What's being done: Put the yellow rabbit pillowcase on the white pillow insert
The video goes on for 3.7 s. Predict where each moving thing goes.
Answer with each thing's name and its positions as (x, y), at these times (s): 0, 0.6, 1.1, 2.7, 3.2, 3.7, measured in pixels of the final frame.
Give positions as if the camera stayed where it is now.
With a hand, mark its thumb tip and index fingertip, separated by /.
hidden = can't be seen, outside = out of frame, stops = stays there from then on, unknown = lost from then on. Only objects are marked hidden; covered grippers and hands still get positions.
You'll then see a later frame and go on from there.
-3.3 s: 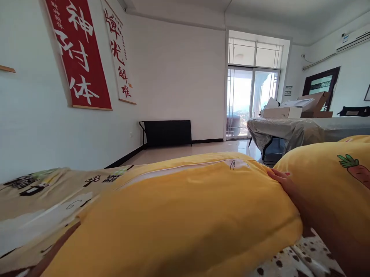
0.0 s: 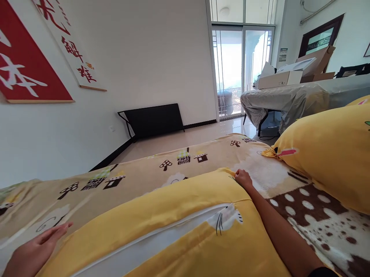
yellow rabbit pillowcase: (173, 231) (164, 229) (174, 256) (181, 220) (179, 229) (177, 225)
white pillow insert: (153, 243) (146, 247) (150, 236) (190, 229) (177, 245) (162, 262)
left hand: (70, 220)/(74, 225) (206, 251)/(212, 230) (144, 262)/(141, 275) (258, 205)/(246, 205) unknown
right hand: (237, 175)/(236, 175) (206, 210)/(200, 198) (217, 189)/(211, 185) (238, 172)/(233, 170) (244, 173)/(233, 169) (242, 172)/(236, 169)

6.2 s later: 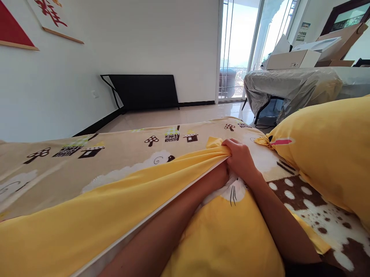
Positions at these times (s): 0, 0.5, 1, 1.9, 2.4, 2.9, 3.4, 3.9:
yellow rabbit pillowcase: (150, 204) (150, 204) (145, 206) (140, 213) stops
white pillow insert: (124, 245) (125, 242) (135, 236) (118, 254) (119, 253) (119, 254) (116, 257) (120, 252)
right hand: (231, 156)/(220, 149) (230, 152)/(224, 147) (232, 158)/(222, 149) (231, 163)/(222, 157) (231, 158)/(220, 152) (229, 158)/(216, 150) (230, 156)/(219, 152) (229, 156)/(219, 152)

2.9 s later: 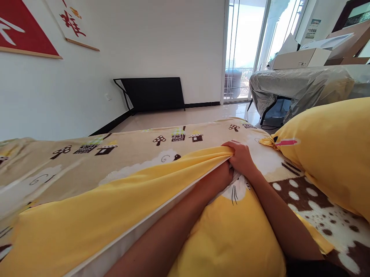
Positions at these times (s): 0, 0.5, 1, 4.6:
yellow rabbit pillowcase: (150, 202) (149, 204) (151, 203) (140, 198)
white pillow insert: (133, 237) (131, 239) (134, 235) (168, 219)
left hand: (235, 165)/(235, 157) (231, 164)/(238, 154) (234, 174)/(236, 169) (226, 179)/(229, 174)
right hand: (232, 157)/(220, 149) (234, 155)/(223, 151) (232, 155)/(223, 151) (225, 165)/(223, 159)

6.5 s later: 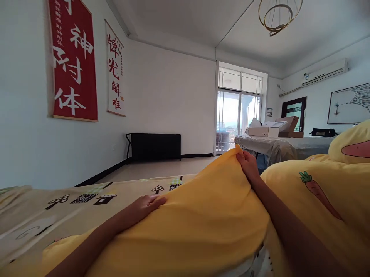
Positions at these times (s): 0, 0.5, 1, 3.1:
yellow rabbit pillowcase: (185, 227) (140, 189) (133, 224) (146, 224)
white pillow insert: (251, 265) (213, 263) (170, 260) hidden
right hand: (236, 153)/(238, 157) (234, 131)/(233, 135) (207, 158)/(208, 161) (217, 215)/(207, 208)

